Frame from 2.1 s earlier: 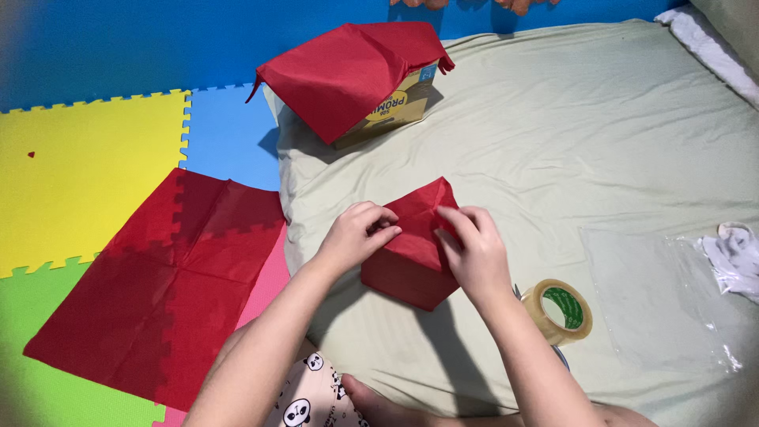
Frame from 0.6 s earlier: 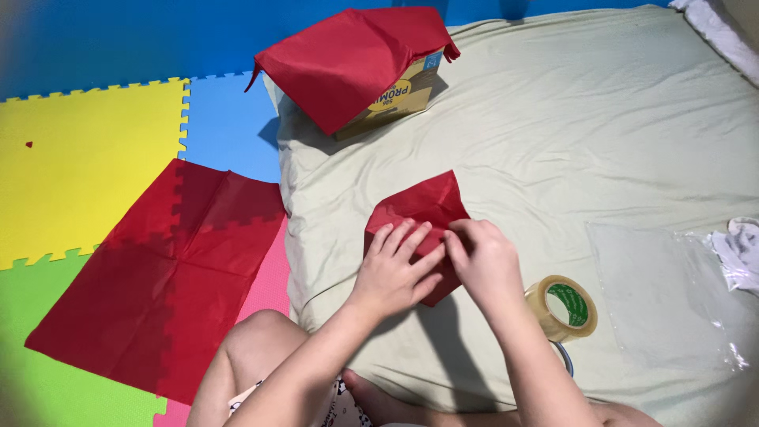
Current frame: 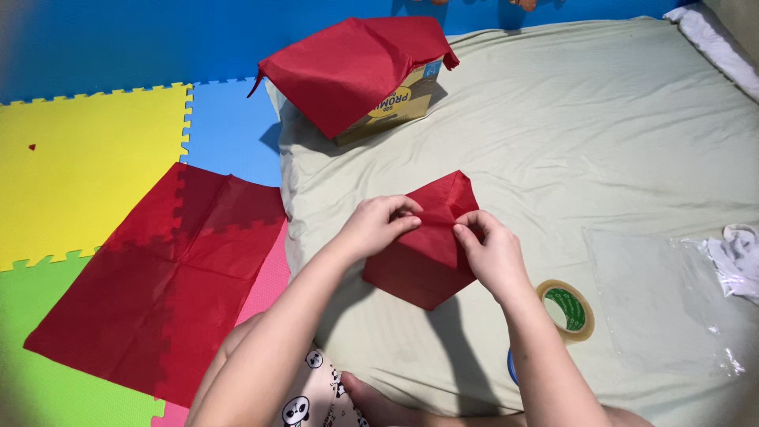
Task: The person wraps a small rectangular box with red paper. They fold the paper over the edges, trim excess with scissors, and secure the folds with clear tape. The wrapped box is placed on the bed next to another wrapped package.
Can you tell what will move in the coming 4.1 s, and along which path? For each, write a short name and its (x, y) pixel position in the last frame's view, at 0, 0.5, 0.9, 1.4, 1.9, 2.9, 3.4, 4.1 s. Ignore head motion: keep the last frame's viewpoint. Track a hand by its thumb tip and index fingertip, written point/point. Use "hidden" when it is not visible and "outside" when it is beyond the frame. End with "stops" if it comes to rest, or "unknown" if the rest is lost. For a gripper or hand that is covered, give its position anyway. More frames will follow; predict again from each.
small box wrapped in red paper: (421, 246) (422, 246) (423, 247) (427, 249) (429, 246) (428, 237) stops
blue-handled scissors: (514, 356) (514, 356) (514, 356) (514, 356) (514, 356) (524, 338) (545, 320) (282, 250)
left hand: (418, 223)/(418, 211) (424, 224)/(422, 218) (433, 220)/(431, 216) (437, 218)/(436, 214) (414, 214)/(423, 210) (408, 229)/(406, 212) (424, 241)/(414, 211) (433, 238)/(425, 219)
right hand: (457, 228)/(460, 225) (450, 234)/(450, 230) (447, 226)/(446, 224) (447, 208)/(452, 210) (536, 320)/(541, 321) (524, 359)/(546, 354) (575, 377)/(600, 315) (536, 320)/(537, 237)

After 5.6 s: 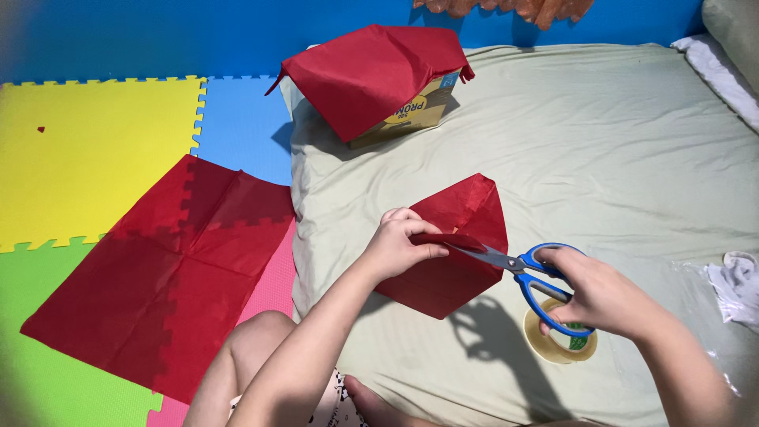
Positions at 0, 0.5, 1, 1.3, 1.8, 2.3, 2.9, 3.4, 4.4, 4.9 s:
small box wrapped in red paper: (447, 251) (448, 254) (449, 256) (449, 256) (450, 257) (449, 257) (451, 257) (451, 253) (445, 256) (438, 267)
blue-handled scissors: (522, 268) (520, 266) (513, 265) (506, 264) (503, 260) (500, 260) (497, 258) (529, 322) (470, 368) (470, 368)
triangular red paper scrap: hidden hidden hidden hidden hidden hidden hidden (496, 311) (408, 356) (408, 356)
left hand: (444, 255)/(437, 235) (445, 258)/(437, 238) (444, 259)/(439, 239) (445, 261)/(440, 239) (447, 261)/(442, 240) (447, 261)/(441, 241) (446, 262)/(439, 241) (445, 257)/(438, 238) (442, 260)/(437, 245) (434, 246)/(421, 203)
right hand: (535, 323)/(532, 256) (532, 325)/(529, 255) (524, 324)/(524, 252) (516, 324)/(517, 252) (515, 319)/(514, 249) (513, 317)/(511, 249) (509, 308)/(508, 248) (541, 361)/(530, 313) (462, 266)/(509, 224) (464, 258)/(485, 233)

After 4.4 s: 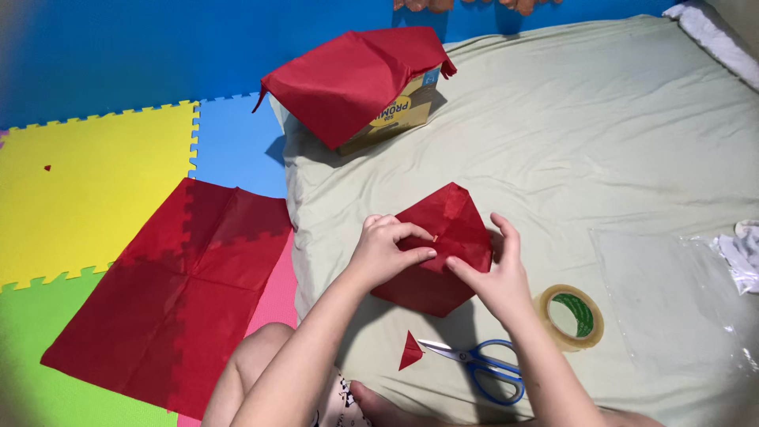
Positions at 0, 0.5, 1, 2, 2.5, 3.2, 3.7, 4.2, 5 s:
small box wrapped in red paper: (435, 251) (430, 262) (425, 266) (425, 267) (427, 265) (429, 267) (427, 267) (427, 269) (438, 250)
left hand: (432, 256)/(426, 241) (423, 242)/(406, 200) (419, 242)/(408, 232) (417, 243)/(405, 236) (418, 242)/(407, 235) (419, 243)/(408, 235) (420, 242)/(409, 234) (419, 244)/(408, 236) (343, 202)/(349, 196)
right hand: (452, 259)/(497, 213) (455, 251)/(475, 224) (453, 252)/(454, 245) (447, 244)/(456, 234) (443, 239)/(452, 220) (465, 181)/(464, 149) (459, 191)/(460, 167) (463, 166)/(475, 122) (454, 281)/(510, 223)

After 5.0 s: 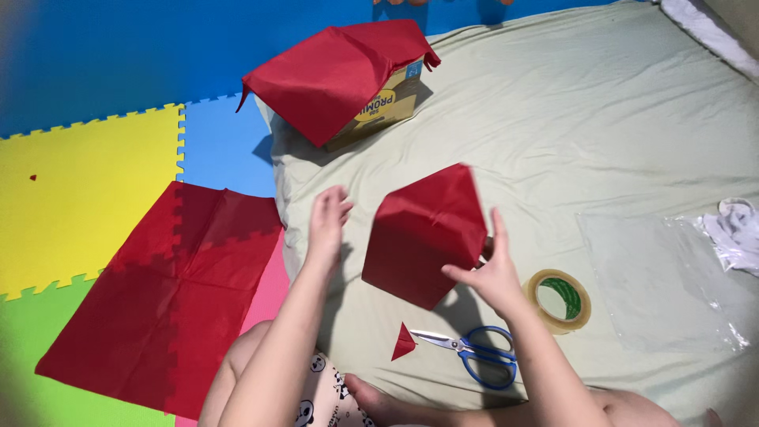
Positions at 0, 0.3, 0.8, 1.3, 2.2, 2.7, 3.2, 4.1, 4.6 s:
small box wrapped in red paper: (425, 237) (420, 230) (405, 251) stops
roll of clear tape: (556, 300) (556, 300) (556, 300) (578, 288) (568, 314) (480, 302) (473, 315) (469, 319) (461, 314)
left hand: (334, 196)/(340, 190) (304, 254)/(311, 259) (355, 282)/(345, 274) (416, 287)/(401, 254) (507, 324)/(507, 286) (463, 335)/(466, 282) (462, 374)/(458, 346) (457, 377)/(460, 347) (452, 372)/(465, 343)
right hand: (447, 268)/(501, 209) (464, 239)/(492, 227) (458, 268)/(499, 271) (557, 291)/(608, 282) (482, 265)/(496, 231) (540, 317)/(564, 277) (490, 330)/(496, 294) (497, 325)/(503, 302) (496, 329)/(500, 316)

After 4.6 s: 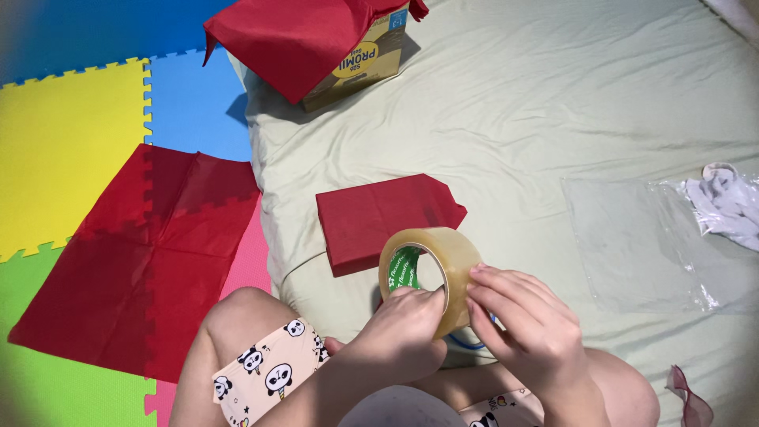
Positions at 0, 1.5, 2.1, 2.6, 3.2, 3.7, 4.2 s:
roll of clear tape: (431, 280) (421, 275) (428, 309) (413, 321) (423, 332) (400, 317) (441, 317)
left hand: (429, 341)/(443, 313) (412, 328)/(438, 294) (400, 362)/(423, 335) (430, 321)/(413, 247) (442, 340)/(419, 267) (422, 320)/(420, 272) (450, 325)/(466, 293)
right hand: (473, 298)/(478, 285) (468, 274)/(472, 269) (492, 261)/(493, 262) (456, 279)/(464, 287) (461, 254)/(461, 263) (451, 269)/(455, 275) (462, 278)/(478, 266)

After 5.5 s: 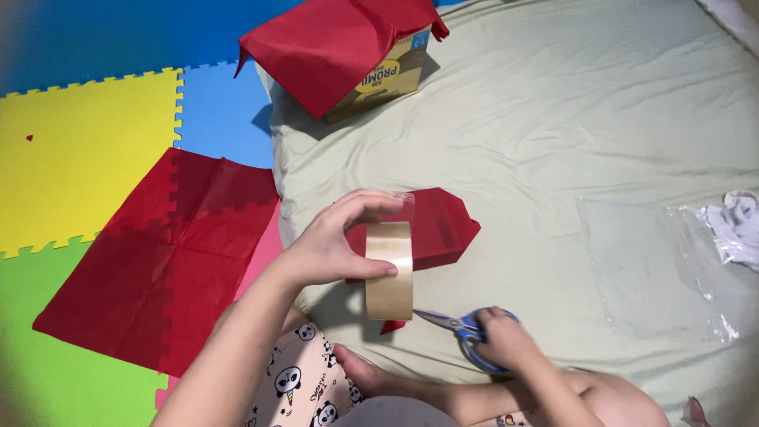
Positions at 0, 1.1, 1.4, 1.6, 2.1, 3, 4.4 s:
blue-handled scissors: (465, 327) (535, 300) (538, 300) (537, 299) (531, 283) (525, 279) (548, 280)
roll of clear tape: (389, 270) (435, 332) (449, 317) (458, 313) (463, 303) (464, 302) (543, 273)
cut strip of clear tape: hidden hidden hidden hidden hidden (468, 262) (366, 184)
left hand: (390, 269)/(400, 208) (442, 320)/(474, 259) (453, 318)/(482, 266) (461, 315)/(484, 267) (461, 303)/(482, 262) (462, 305)/(481, 262) (385, 229)/(368, 182)
right hand: (481, 342)/(477, 319) (568, 346)/(546, 311) (560, 346)/(542, 307) (545, 344)/(537, 301) (543, 323)/(534, 284) (533, 317)/(528, 283) (515, 295)/(534, 282)

